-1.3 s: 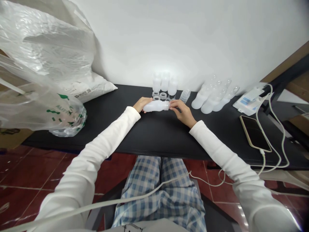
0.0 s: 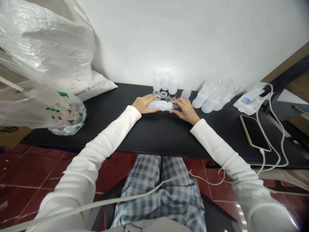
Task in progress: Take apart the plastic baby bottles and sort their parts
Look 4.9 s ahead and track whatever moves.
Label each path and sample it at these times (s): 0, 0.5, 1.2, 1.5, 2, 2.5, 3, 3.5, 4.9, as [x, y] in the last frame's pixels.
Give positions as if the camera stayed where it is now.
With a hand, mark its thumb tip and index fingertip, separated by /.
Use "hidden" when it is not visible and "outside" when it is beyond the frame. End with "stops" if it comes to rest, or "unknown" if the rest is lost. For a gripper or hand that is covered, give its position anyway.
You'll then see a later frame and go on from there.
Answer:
frosted plastic baby bottle: [157, 105] [161, 104] [161, 102] [161, 103] [158, 97] [159, 98] [159, 100] [158, 103] [165, 104]
screw ring with clear nipple: [171, 106] [176, 105] [173, 103] [173, 103] [171, 92] [171, 94] [172, 99] [171, 102] [177, 103]
clear bottle cap: [187, 92] [187, 92] [187, 92] [187, 92] [187, 92] [194, 90] [182, 99] [178, 102] [183, 103]
left hand: [159, 109]/[158, 100] [162, 109]/[164, 99] [159, 106]/[161, 100] [158, 106]/[162, 100] [159, 102]/[155, 93] [161, 103]/[157, 94] [161, 105]/[159, 96] [161, 107]/[161, 98] [166, 110]/[166, 99]
right hand: [170, 111]/[170, 102] [172, 108]/[174, 108] [171, 106]/[172, 102] [170, 107]/[172, 103] [185, 95]/[183, 88] [191, 92]/[188, 85] [178, 100]/[180, 91] [173, 107]/[174, 100] [180, 97]/[180, 100]

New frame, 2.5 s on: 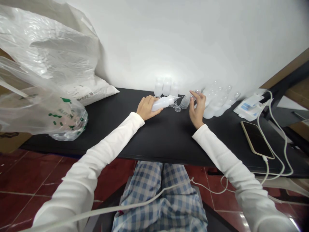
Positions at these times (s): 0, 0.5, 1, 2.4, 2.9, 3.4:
frosted plastic baby bottle: [160, 104] [160, 106] [159, 108] [166, 109] [185, 110] [195, 108]
screw ring with clear nipple: [172, 99] [173, 104] [172, 107] [178, 108] [192, 104] [202, 100]
clear bottle cap: [195, 97] [183, 105] [179, 108] [183, 108] [194, 101] [207, 96]
left hand: [161, 109]/[157, 99] [162, 111]/[160, 101] [162, 113]/[162, 104] [167, 115]/[167, 104] [168, 121]/[174, 112] [168, 121]/[171, 116]
right hand: [192, 98]/[189, 91] [179, 106]/[181, 97] [174, 112]/[175, 105] [181, 103]/[180, 105] [185, 103]/[195, 91] [194, 99]/[206, 89]

